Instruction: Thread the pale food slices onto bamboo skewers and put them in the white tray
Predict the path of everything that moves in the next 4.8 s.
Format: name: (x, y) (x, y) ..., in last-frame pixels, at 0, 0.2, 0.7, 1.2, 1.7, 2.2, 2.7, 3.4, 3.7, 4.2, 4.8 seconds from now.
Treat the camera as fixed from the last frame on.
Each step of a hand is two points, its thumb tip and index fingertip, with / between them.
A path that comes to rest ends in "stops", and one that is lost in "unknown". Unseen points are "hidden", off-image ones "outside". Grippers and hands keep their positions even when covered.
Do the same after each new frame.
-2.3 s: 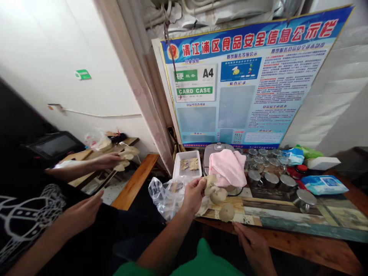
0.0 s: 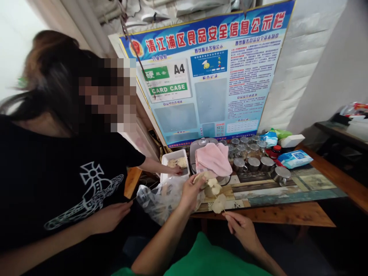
bamboo skewer with pale food slices: (214, 189) (214, 188) (219, 191) (223, 190) (223, 190) (222, 188) (217, 187) (211, 185) (211, 181) (212, 184) (211, 185)
left hand: (207, 177)/(205, 174) (210, 179)/(211, 176) (214, 183)/(216, 178) (217, 183)/(220, 176) (219, 181)/(219, 179) (218, 183)/(217, 184) (212, 184)/(210, 185) (203, 185)/(202, 183) (203, 184)/(205, 183) (222, 202)/(224, 202) (207, 190)/(212, 188)
right hand: (225, 215)/(221, 216) (227, 214)/(222, 215) (230, 218)/(225, 220) (233, 217)/(228, 218) (234, 216)/(229, 215) (234, 214)/(230, 212) (230, 214)/(227, 210) (224, 210)/(220, 209) (223, 207)/(219, 208) (223, 210)/(219, 212) (222, 213)/(218, 211)

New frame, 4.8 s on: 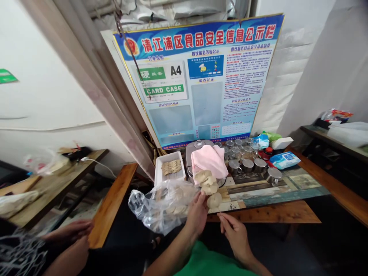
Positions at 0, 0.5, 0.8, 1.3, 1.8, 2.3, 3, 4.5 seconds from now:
bamboo skewer with pale food slices: (209, 188) (209, 189) (209, 189) (207, 191) (208, 191) (205, 195) (194, 190) (169, 165)
left hand: (206, 193)/(210, 191) (207, 188)/(213, 188) (203, 185)/(208, 184) (204, 184)/(205, 183) (206, 184)/(207, 183) (192, 178)/(194, 178) (176, 173)/(184, 176) (118, 199)/(122, 197)
right hand: (221, 215)/(216, 214) (219, 217)/(215, 217) (220, 217)/(216, 216) (218, 219)/(214, 218) (219, 218)/(215, 217) (215, 220)/(211, 219) (194, 210)/(192, 211) (163, 173)/(165, 174)

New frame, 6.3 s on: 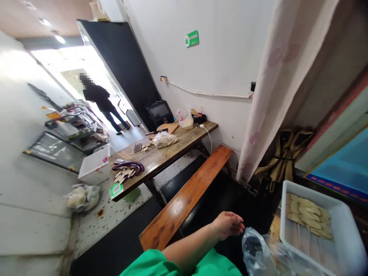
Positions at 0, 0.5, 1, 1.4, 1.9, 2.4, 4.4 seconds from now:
clear plastic bag of food slices: (273, 257) (287, 275) outside outside outside outside hidden
left hand: (243, 222)/(242, 221) (221, 173)/(222, 174) (250, 211)/(246, 203) outside/(285, 262) outside outside/(284, 263) (215, 221)/(215, 219)

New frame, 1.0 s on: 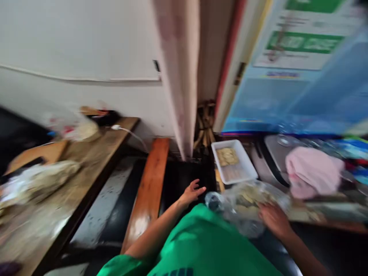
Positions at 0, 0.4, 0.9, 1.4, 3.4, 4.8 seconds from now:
clear plastic bag of food slices: (247, 207) (255, 214) (266, 223) (254, 213) hidden hidden
bunch of bare bamboo skewers: hidden hidden hidden hidden (183, 208) (198, 199)
left hand: (206, 188)/(201, 181) (246, 228)/(235, 200) (285, 230)/(272, 228) (245, 223)/(236, 203) (186, 207)/(185, 205) (199, 195)/(199, 196)
right hand: (258, 208)/(258, 203) (289, 236)/(286, 232) (279, 245)/(278, 233) (277, 214)/(272, 211) (207, 219)/(207, 218) (205, 192)/(206, 192)

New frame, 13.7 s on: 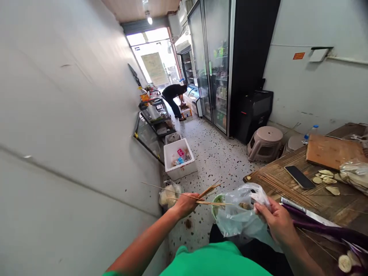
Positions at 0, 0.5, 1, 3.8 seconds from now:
clear plastic bag of food slices: (250, 217) (233, 174) (229, 141) (363, 145)
bunch of bare bamboo skewers: (193, 199) (197, 153) (198, 132) hidden
left hand: (202, 199)/(197, 202) (201, 153)/(199, 156) (202, 133)/(201, 136) unknown

